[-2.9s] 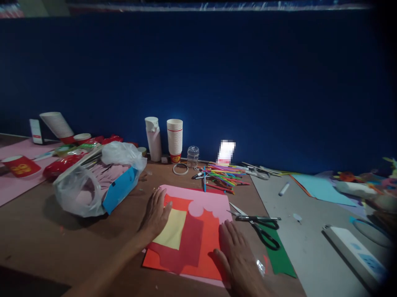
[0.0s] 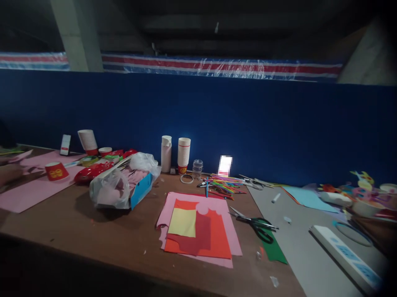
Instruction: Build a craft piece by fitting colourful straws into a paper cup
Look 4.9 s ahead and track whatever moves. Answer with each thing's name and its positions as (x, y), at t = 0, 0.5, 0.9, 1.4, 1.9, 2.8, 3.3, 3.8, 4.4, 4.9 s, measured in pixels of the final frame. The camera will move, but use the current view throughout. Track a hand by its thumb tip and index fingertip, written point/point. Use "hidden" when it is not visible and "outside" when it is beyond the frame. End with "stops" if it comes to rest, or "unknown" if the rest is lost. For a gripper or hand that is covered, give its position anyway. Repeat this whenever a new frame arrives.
yellow felt sheet: (183, 222) (183, 222) (183, 222) (184, 221) (192, 210) (196, 212) (195, 217) stops
thin tape roll: (187, 178) (187, 178) (187, 178) (187, 178) (187, 178) (187, 178) (187, 178) (187, 182) (197, 202) (198, 200)

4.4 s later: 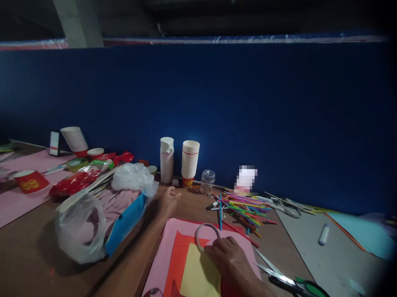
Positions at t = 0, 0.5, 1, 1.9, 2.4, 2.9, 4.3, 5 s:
thin tape roll: (207, 238) (208, 238) (209, 239) (213, 237) (214, 236) (213, 238) (215, 238) (212, 247)
small white box: (176, 182) (175, 181) (188, 203) (207, 236) (212, 238) (214, 240) (207, 245) (208, 228)
left hand: (179, 194)/(177, 190) (178, 184)/(173, 184) (185, 210)/(185, 205) (207, 240)/(212, 229) (213, 245)/(218, 233) (215, 246)/(218, 233) (207, 249)/(212, 243) (208, 237)/(211, 227)
right hand: (211, 260)/(209, 256) (211, 253)/(211, 257) (219, 244)/(217, 242) (221, 243)/(223, 246) (219, 245)/(223, 248) (220, 248)/(220, 251) (219, 249)/(217, 245) (226, 238)/(222, 229)

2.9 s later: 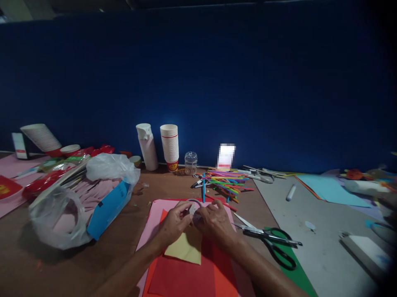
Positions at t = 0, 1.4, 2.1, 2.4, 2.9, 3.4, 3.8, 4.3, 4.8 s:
small white box: (194, 211) (188, 215) (188, 202) (154, 172) (158, 166) stops
left hand: (193, 215)/(197, 204) (187, 219)/(191, 213) (186, 208)/(190, 200) (156, 177)/(152, 175) (159, 167)/(156, 167) (158, 169)/(156, 164) (164, 143)/(158, 139) unknown
right hand: (199, 216)/(199, 218) (196, 216)/(195, 214) (203, 206)/(200, 201) (201, 211)/(198, 203) (199, 216)/(194, 213) (197, 216)/(194, 218) (190, 226)/(193, 232) (191, 230)/(194, 237) (187, 192)/(187, 194)

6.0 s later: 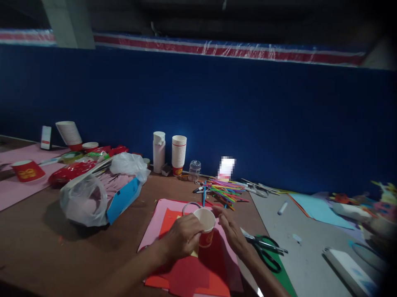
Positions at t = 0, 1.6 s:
red paper cup: (205, 227) (209, 237)
left hand: (199, 236)/(204, 238) (185, 178)/(182, 175)
right hand: (219, 214)/(212, 208) (212, 255)/(210, 219)

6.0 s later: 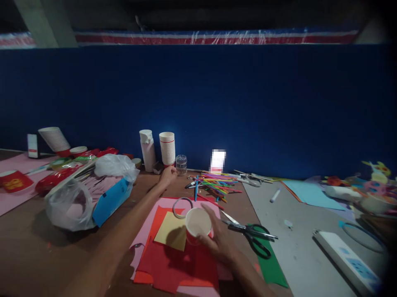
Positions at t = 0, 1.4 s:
thin tape roll: (182, 208) (174, 206)
red paper cup: (198, 226) (207, 218)
right hand: (201, 234)/(203, 206) (211, 221)/(216, 197)

